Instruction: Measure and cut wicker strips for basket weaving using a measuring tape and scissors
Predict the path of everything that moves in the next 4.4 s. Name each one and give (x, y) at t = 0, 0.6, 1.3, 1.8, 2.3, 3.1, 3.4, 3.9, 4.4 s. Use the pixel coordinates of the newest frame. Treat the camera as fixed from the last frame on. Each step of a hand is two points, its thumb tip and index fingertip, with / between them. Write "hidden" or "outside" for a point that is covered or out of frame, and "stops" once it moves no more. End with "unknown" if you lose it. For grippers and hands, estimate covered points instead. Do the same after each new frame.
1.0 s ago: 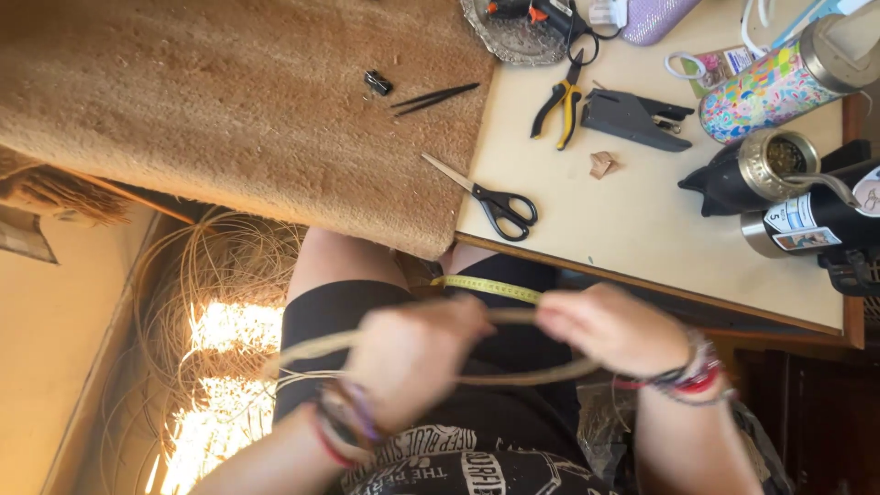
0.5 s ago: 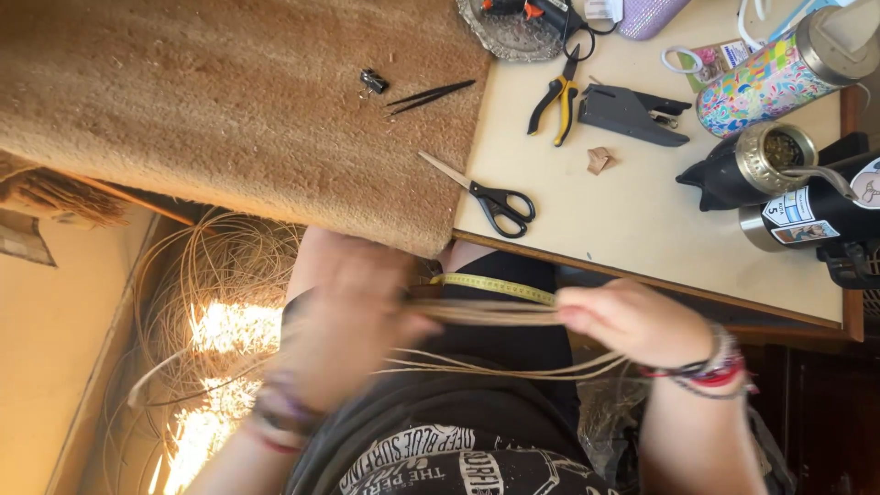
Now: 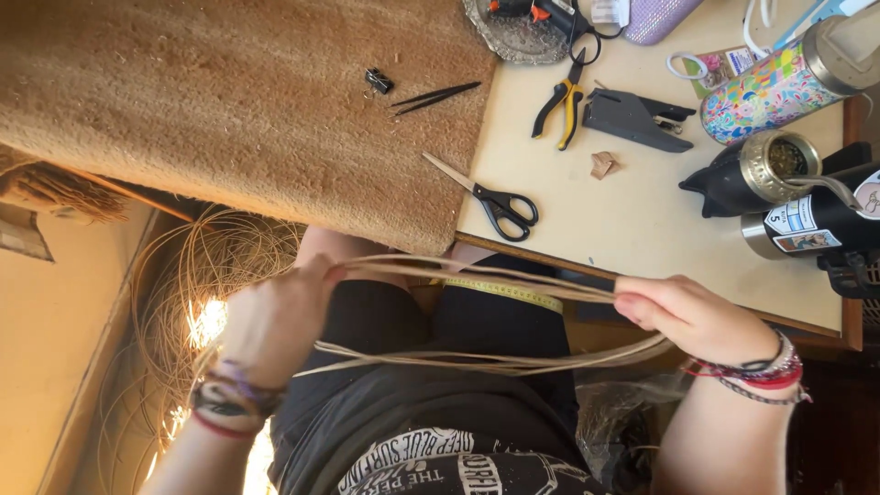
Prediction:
bundle of wicker strips: (467, 274) (481, 292) (487, 292) (500, 319) (481, 281) (473, 317) (476, 307) (444, 305) (443, 276)
left hand: (341, 271)/(319, 287) (402, 305)/(403, 302) (396, 309)/(405, 304) (516, 360)/(507, 275) (374, 294)/(352, 293) (452, 354)/(471, 251) (424, 325)/(423, 321) (353, 325)/(352, 325) (446, 285)/(437, 302)
right hand: (620, 301)/(642, 323) (590, 314)/(614, 324) (589, 304)/(600, 315) (515, 330)/(533, 328) (613, 304)/(617, 309) (514, 320)/(533, 322) (538, 314)/(546, 325) (554, 313)/(520, 292) (513, 222)/(513, 194)

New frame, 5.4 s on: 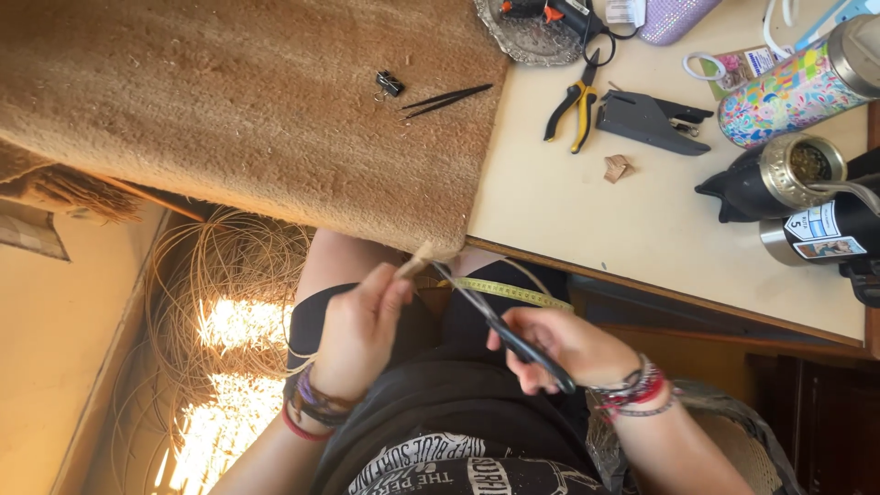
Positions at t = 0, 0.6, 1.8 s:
bundle of wicker strips: (406, 271) (446, 320) (378, 269)
black-handled scissors: (503, 330) (488, 328) (505, 186)
left hand: (400, 284)/(403, 301) (446, 333)/(439, 367) (374, 281)/(373, 291)
right hand: (511, 384)/(493, 350) (488, 369)/(478, 357) (473, 319)/(457, 324)

